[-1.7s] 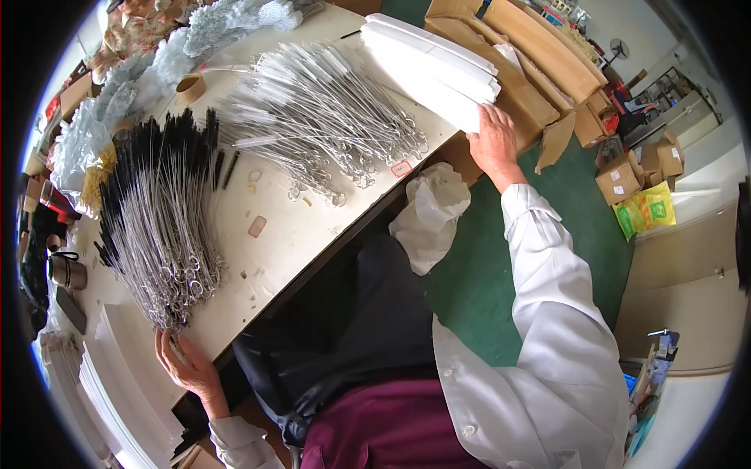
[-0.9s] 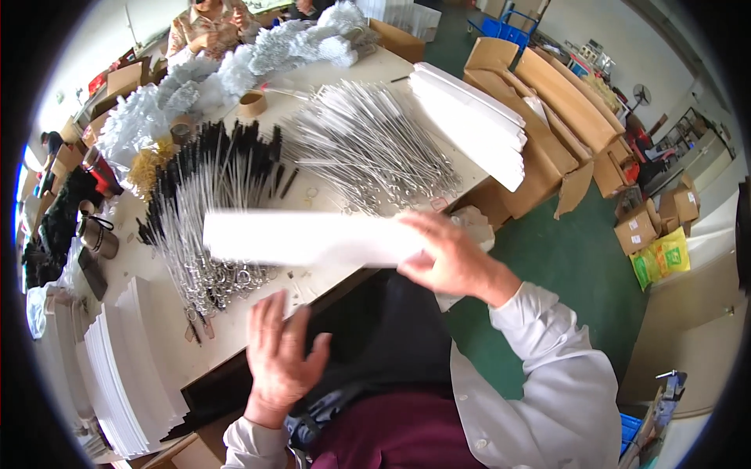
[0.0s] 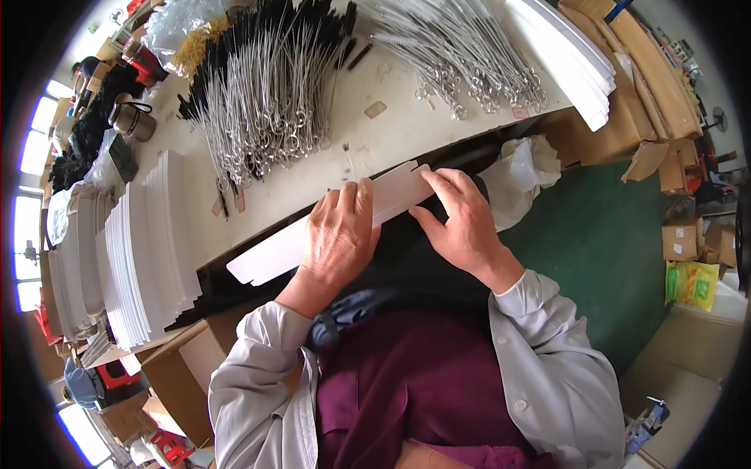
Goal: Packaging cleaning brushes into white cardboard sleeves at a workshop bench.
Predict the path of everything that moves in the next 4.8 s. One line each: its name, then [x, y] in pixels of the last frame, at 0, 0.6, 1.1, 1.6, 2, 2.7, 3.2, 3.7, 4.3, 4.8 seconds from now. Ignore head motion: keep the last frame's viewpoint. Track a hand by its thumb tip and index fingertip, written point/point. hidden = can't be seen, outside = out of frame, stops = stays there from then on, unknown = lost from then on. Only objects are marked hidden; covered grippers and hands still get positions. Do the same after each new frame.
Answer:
white cardboard sleeve: [332, 224] [332, 253] [335, 258] [356, 246] [349, 249] [318, 186] [332, 192] [339, 193] [331, 242] [349, 259]
left hand: [371, 225]/[366, 180] [373, 248]/[369, 208] [374, 260]/[372, 221] [368, 265]/[360, 225] [366, 265]/[355, 222] [333, 196]/[309, 165] [332, 213]/[316, 177] [275, 243]/[269, 210] [347, 260]/[325, 219] [365, 272]/[342, 231]
right hand: [419, 207]/[427, 172] [405, 223]/[405, 210] [414, 238]/[416, 206] [411, 246]/[400, 212] [395, 248]/[380, 213] [378, 171]/[352, 145] [362, 198]/[340, 162] [413, 171]/[395, 138] [372, 224]/[362, 198] [368, 246]/[367, 242]

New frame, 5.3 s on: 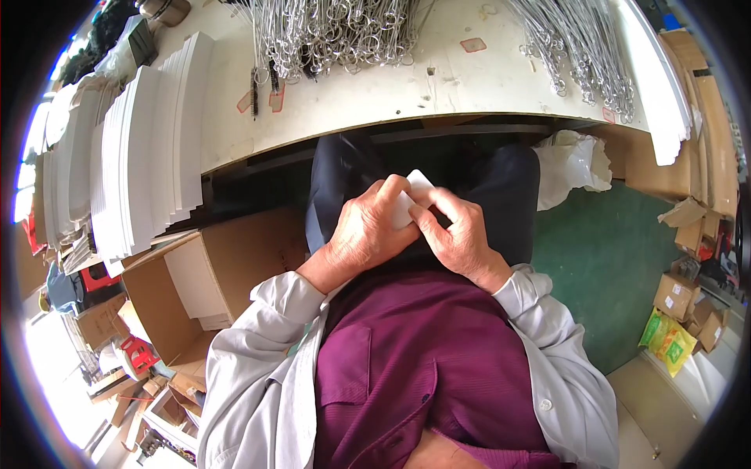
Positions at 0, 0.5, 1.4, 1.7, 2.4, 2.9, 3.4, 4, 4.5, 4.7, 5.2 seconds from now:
white cardboard sleeve: [401, 206] [399, 209] [405, 216] [400, 214] [368, 215] [330, 141] [224, 117] [232, 122] stops
bunch of black-tipped wire brushes: hidden hidden hidden hidden hidden hidden hidden [256, 37] [250, 25] outside outside
left hand: [416, 218]/[407, 188] [416, 215]/[397, 181] [415, 227]/[401, 194] [412, 221]/[394, 191] [388, 232]/[369, 188] [317, 190]/[293, 152] [244, 108]/[211, 123] [267, 84]/[250, 87] [255, 64]/[247, 73] [224, 37]/[223, 48] [122, 56]/[129, 76]
right hand: [414, 206]/[415, 198] [415, 201]/[412, 188] [415, 193]/[418, 203] [406, 206]/[406, 187] [437, 167]/[433, 144] [464, 134]/[465, 111] [481, 96]/[482, 87] [482, 96]/[482, 89] [484, 93]/[485, 86] [419, 63]/[416, 41] [252, 55]/[261, 26]

